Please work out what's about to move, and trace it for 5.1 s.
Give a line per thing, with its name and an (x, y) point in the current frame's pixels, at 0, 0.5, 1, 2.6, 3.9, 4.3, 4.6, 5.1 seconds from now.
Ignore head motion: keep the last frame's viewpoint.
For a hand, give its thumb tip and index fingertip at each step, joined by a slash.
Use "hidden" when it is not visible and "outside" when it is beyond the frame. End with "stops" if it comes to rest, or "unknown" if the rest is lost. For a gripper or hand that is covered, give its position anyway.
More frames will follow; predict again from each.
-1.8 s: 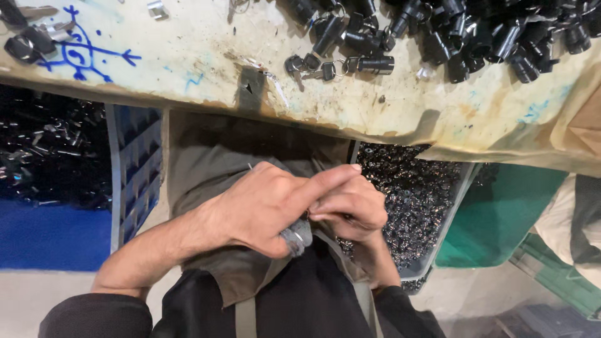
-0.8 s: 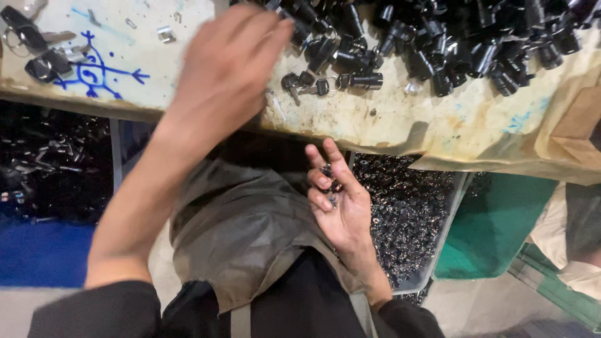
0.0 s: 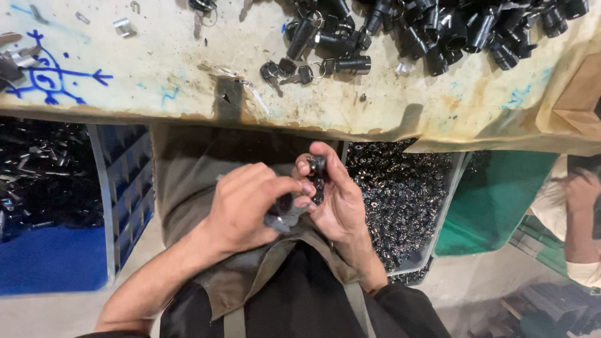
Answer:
black lock cylinder with keys: (283, 202) (288, 199) (288, 213) hidden hidden hidden hidden hidden
black lock cylinder with keys: hidden hidden hidden hidden hidden hidden (102, 28) (287, 198)
small round black switch cap: (317, 164) (318, 187) hidden hidden hidden hidden hidden hidden
small round black switch cap: hidden hidden hidden hidden (333, 143) (336, 178) (324, 166) (313, 201)
small round black switch cap: hidden hidden hidden hidden (332, 173) (325, 180) (319, 185) hidden
left hand: (299, 202)/(293, 182) (305, 200)/(300, 177) (287, 227)/(316, 151) unknown
right hand: (335, 163)/(317, 151) (329, 191)/(328, 180) (292, 211)/(299, 200) (356, 189)/(337, 181) (329, 157)/(331, 129) (348, 179)/(330, 151) (341, 170)/(322, 154) (312, 209)/(323, 199)

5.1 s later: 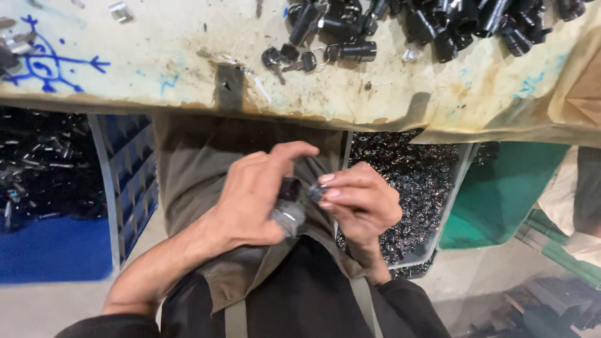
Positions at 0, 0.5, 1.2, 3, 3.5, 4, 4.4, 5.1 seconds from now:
black lock cylinder with keys: (356, 52) (356, 52) (356, 52) (356, 52) (344, 48) (295, 78) (222, 123) (282, 180)
handful of small black switch caps: hidden hidden hidden hidden (396, 165) (435, 180) (424, 181) (404, 174)
left hand: (295, 208)/(309, 150) (269, 230)/(316, 150) (289, 20)/outside (231, 143)/(234, 70) (299, 50)/(341, 24) unknown
right hand: (315, 200)/(326, 189) (290, 211)/(287, 198) (379, 182)/(368, 154) (350, 161)/(371, 141) (392, 159)/(398, 148) (461, 184)/(465, 171) (446, 173)/(450, 162) (417, 178)/(421, 165)

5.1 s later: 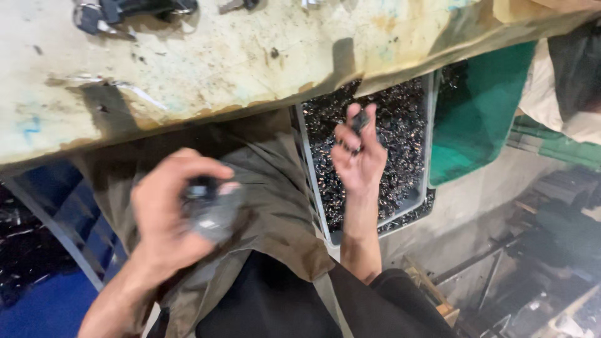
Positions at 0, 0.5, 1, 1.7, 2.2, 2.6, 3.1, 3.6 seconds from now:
black lock cylinder with keys: (199, 191) outside outside hidden hidden hidden hidden hidden
black lock cylinder with keys: hidden hidden hidden (221, 206) (231, 222) (239, 209) (239, 175) outside
handful of small black switch caps: (358, 130) (310, 143) (238, 162) hidden hidden hidden hidden (238, 149)
left hand: (233, 182)/(220, 169) (261, 215)/(264, 156) outside (234, 221)/(209, 137) (247, 235)/(226, 152) (249, 222)/(241, 149) (236, 195)/(228, 126) outside
right hand: (372, 129)/(372, 114) (288, 183)/(297, 176) (249, 139)/(210, 143) (254, 204)/(258, 199) (241, 214)/(249, 204) (248, 207)/(250, 198) (252, 152)/(250, 144) (227, 121)/(211, 107)

